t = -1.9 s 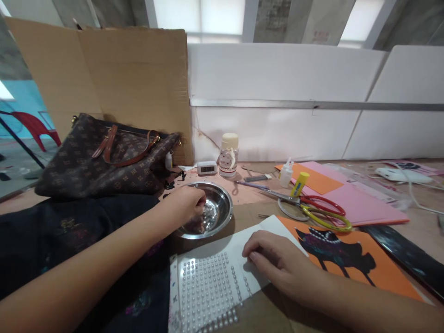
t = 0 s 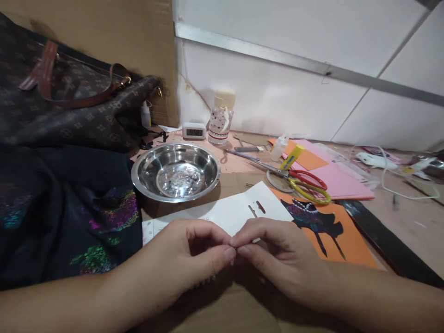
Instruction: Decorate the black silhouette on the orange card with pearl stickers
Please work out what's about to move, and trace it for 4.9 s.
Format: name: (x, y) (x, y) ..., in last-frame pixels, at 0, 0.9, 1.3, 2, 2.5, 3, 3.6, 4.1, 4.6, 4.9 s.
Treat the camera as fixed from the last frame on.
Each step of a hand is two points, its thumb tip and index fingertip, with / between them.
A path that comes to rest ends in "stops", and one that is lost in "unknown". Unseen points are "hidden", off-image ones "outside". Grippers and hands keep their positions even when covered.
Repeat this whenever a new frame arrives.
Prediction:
left hand: (236, 253)/(233, 264) (243, 247)/(235, 271) (235, 255)/(232, 265) (237, 252)/(231, 253) (235, 249)/(229, 257) (238, 255)/(233, 262) (237, 251)/(232, 253) (234, 251)/(233, 253) (232, 252)/(232, 260) (230, 257)/(234, 268)
right hand: (236, 246)/(231, 252) (230, 239)/(235, 242) (228, 252)/(228, 245) (234, 246)/(233, 249) (234, 248)/(226, 246) (236, 247)/(232, 253) (234, 247)/(230, 249) (235, 247)/(231, 248) (236, 250)/(231, 252) (231, 260)/(227, 253)

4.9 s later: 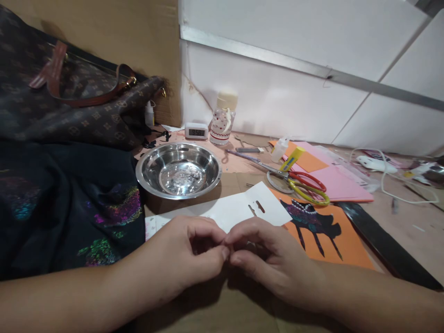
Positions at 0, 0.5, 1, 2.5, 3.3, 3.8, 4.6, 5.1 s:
small pearl sticker: hidden (229, 250) (229, 252) hidden hidden (229, 240) hidden hidden
left hand: (229, 253)/(233, 264) (236, 243)/(229, 265) (238, 245)/(230, 265) (236, 254)/(241, 264) (227, 262)/(239, 276) (229, 253)/(234, 274) (231, 255)/(229, 275) (231, 256)/(227, 274)
right hand: (231, 255)/(227, 248) (232, 252)/(228, 246) (230, 253)/(227, 245) (232, 244)/(227, 239) (234, 250)/(226, 241) (233, 249)/(226, 240) (235, 249)/(227, 242) (233, 260)/(226, 247)

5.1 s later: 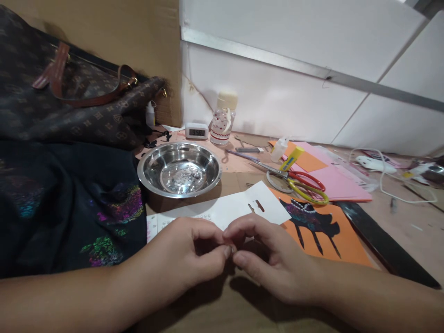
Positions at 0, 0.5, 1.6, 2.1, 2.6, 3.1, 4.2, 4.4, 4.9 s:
small pearl sticker: hidden hidden (229, 239) (228, 243) (230, 245) (228, 249) (228, 247) (228, 247) hidden
left hand: (230, 253)/(227, 271) (225, 250)/(233, 270) (227, 246)/(221, 261) (227, 244)/(222, 262) (229, 242)/(229, 260) (226, 241)/(227, 259) (224, 238)/(235, 253) (228, 237)/(233, 251) (216, 219)/(211, 235)
right hand: (233, 256)/(226, 243) (234, 245)/(227, 239) (228, 250)/(227, 240) (231, 241)/(228, 246) (232, 240)/(229, 243) (232, 239)/(226, 242) (238, 236)/(235, 240) (237, 233)/(236, 238) (231, 229)/(231, 234)

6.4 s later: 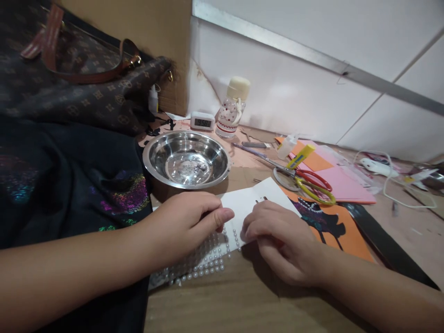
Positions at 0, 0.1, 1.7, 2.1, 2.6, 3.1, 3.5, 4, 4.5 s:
right hand: (257, 235)/(247, 242) (260, 239)/(248, 248) (254, 225)/(242, 229) (255, 227)/(243, 231) (255, 230)/(243, 234) (254, 230)/(243, 234) (252, 230)/(239, 231) stops

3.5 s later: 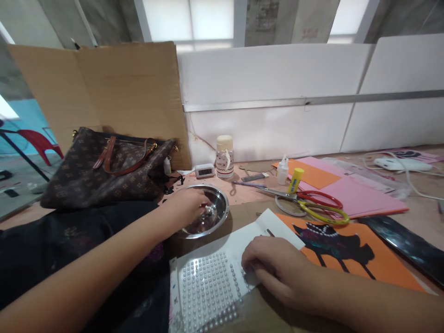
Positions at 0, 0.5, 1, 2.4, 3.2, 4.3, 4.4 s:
small pearl sticker: hidden hidden hidden hidden (245, 277) (242, 285) (241, 287)
left hand: (207, 209)/(210, 207) (208, 213)/(204, 210) (205, 204)/(198, 207) (254, 270)/(249, 253) (244, 278)/(250, 273) (239, 279)/(247, 284) (239, 279)/(245, 285)
right hand: (256, 268)/(245, 272) (257, 265)/(246, 271) (257, 266)/(246, 271) (239, 285)/(241, 289) (238, 272)/(246, 277) (237, 277)/(245, 285) (237, 277)/(245, 288)

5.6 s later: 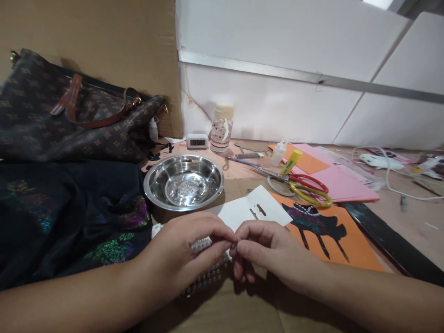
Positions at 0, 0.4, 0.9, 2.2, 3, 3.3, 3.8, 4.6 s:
left hand: (226, 241)/(237, 249) (225, 251)/(227, 256) (195, 183)/(200, 188) (186, 177)/(199, 166) (231, 254)/(240, 260) (235, 254)/(241, 265) (239, 256)/(243, 266) (230, 251)/(235, 260)
right hand: (231, 245)/(236, 256) (222, 258)/(228, 260) (225, 249)/(229, 257) (223, 258)/(228, 257) (229, 249)/(239, 256) (231, 256)/(241, 259) (231, 254)/(240, 259) (227, 257)/(240, 252)

